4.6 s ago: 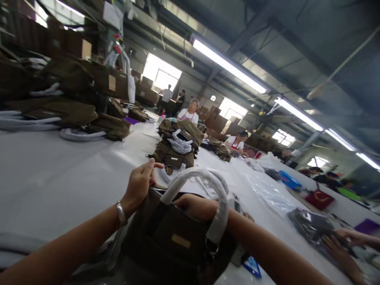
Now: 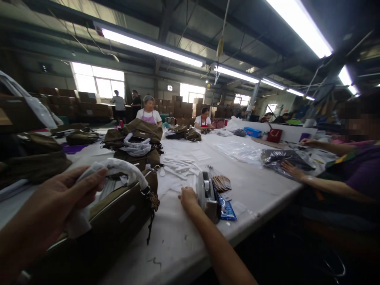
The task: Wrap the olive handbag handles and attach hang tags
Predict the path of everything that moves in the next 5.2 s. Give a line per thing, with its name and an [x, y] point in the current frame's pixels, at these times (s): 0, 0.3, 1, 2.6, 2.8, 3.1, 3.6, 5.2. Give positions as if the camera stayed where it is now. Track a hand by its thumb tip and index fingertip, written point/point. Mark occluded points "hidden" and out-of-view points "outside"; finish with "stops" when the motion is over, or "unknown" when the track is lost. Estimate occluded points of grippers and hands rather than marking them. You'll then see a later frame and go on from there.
olive handbag with white-wrapped handles: [110, 230] [121, 219] [110, 235] [117, 242] [118, 242] [108, 253] [123, 231] hidden
white round-headed tag: hidden hidden [128, 182] [118, 179] [112, 179] [114, 173] [116, 165] [116, 165]
left hand: [107, 174]/[103, 173] [111, 176]/[111, 178] [113, 175]/[120, 173] unknown

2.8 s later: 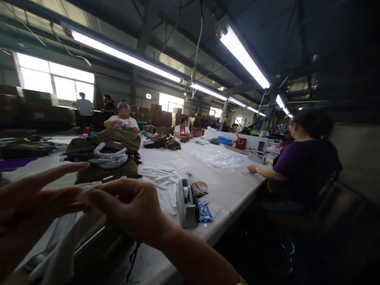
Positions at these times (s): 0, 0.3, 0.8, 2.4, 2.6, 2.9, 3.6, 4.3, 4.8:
olive handbag with white-wrapped handles: [98, 253] [88, 265] [99, 246] hidden [91, 234] [84, 231] [88, 240] stops
white round-headed tag: [88, 192] [90, 185] [92, 177] stops
small clear protective film: hidden hidden hidden hidden hidden hidden hidden [182, 213] [145, 244]
right hand: [87, 199]/[87, 192] [94, 192]/[91, 188] [143, 194]/[137, 186] [184, 236]/[177, 228] [176, 228]/[171, 223] [171, 227]/[170, 228] [171, 227]/[170, 230] [186, 212]/[187, 209] [150, 240]/[148, 240]

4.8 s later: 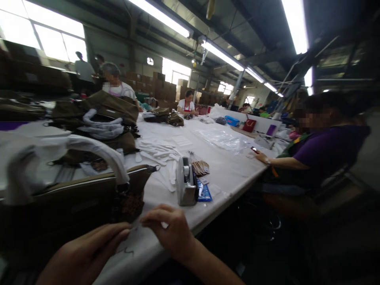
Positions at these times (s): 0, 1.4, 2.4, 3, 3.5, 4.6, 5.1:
olive handbag with white-wrapped handles: [74, 215] [60, 214] [59, 214] [59, 213] [60, 213] [45, 221] [44, 220]
small clear protective film: [135, 226] [122, 196] [124, 198] [121, 193] hidden [164, 187] [138, 201]
left hand: [124, 240]/[126, 230] [109, 202]/[114, 193] [118, 200]/[118, 196] [112, 194]/[118, 193] [105, 190]/[105, 189] [123, 199]/[133, 195] [130, 202]/[134, 192]
right hand: [141, 224]/[138, 224] [134, 199]/[128, 198] [134, 199]/[128, 199] [130, 195]/[125, 192] [136, 195]/[132, 193] [163, 188]/[166, 180] [146, 196]/[147, 195]

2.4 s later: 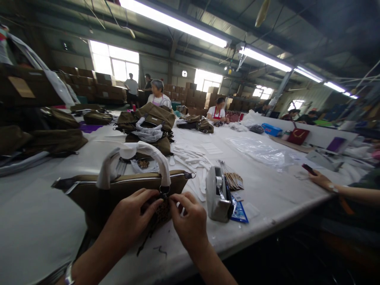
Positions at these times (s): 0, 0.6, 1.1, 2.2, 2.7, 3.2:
small clear protective film: [166, 198] [164, 193] hidden [204, 197] [180, 205] [175, 208]
left hand: [162, 199]/[161, 196] [158, 192]/[161, 192] [154, 188]/[153, 187] [169, 200]/[178, 199] [173, 204]/[176, 195] [172, 207]/[177, 187]
right hand: [174, 201]/[168, 200] [171, 197]/[167, 193] [175, 198]/[172, 195] [204, 198]/[205, 189] [187, 202]/[186, 201] [175, 210]/[177, 208]

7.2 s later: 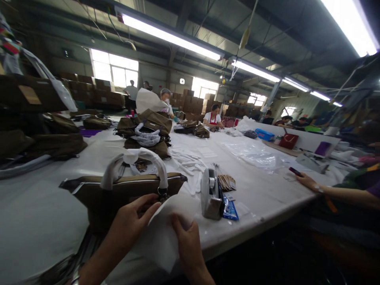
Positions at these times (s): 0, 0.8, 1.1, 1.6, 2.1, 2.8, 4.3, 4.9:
white wrapping paper sheet: [166, 234] [190, 245] [164, 237] [162, 227] [168, 232] [154, 232] stops
left hand: [162, 203]/[159, 197] [160, 204]/[161, 214] [167, 211]/[167, 224] [151, 221]/[147, 238] [169, 209]/[169, 207] [156, 215]/[157, 203] [154, 214]/[158, 213] [153, 214]/[157, 210]
right hand: [171, 215]/[175, 216] [197, 231]/[192, 228] [171, 215]/[163, 217] [166, 208]/[162, 203] [170, 210]/[169, 206] [162, 212]/[163, 219] [206, 191]/[204, 191] [221, 196]/[219, 199]

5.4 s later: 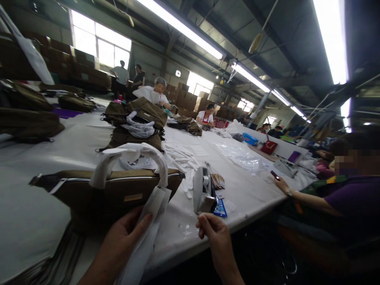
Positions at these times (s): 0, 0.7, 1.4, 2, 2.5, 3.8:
piece of clear tape: [200, 215] [162, 201] hidden hidden hidden hidden
left hand: [152, 211]/[152, 207] [151, 214]/[152, 207] [155, 218]/[151, 207] [157, 211]/[155, 207] [148, 214]/[151, 213] [142, 244]/[144, 245]
right hand: [200, 215]/[198, 221] [160, 199]/[165, 209] [153, 201]/[160, 201] [147, 256]/[148, 254] [139, 257]/[143, 264] [206, 209]/[206, 211]

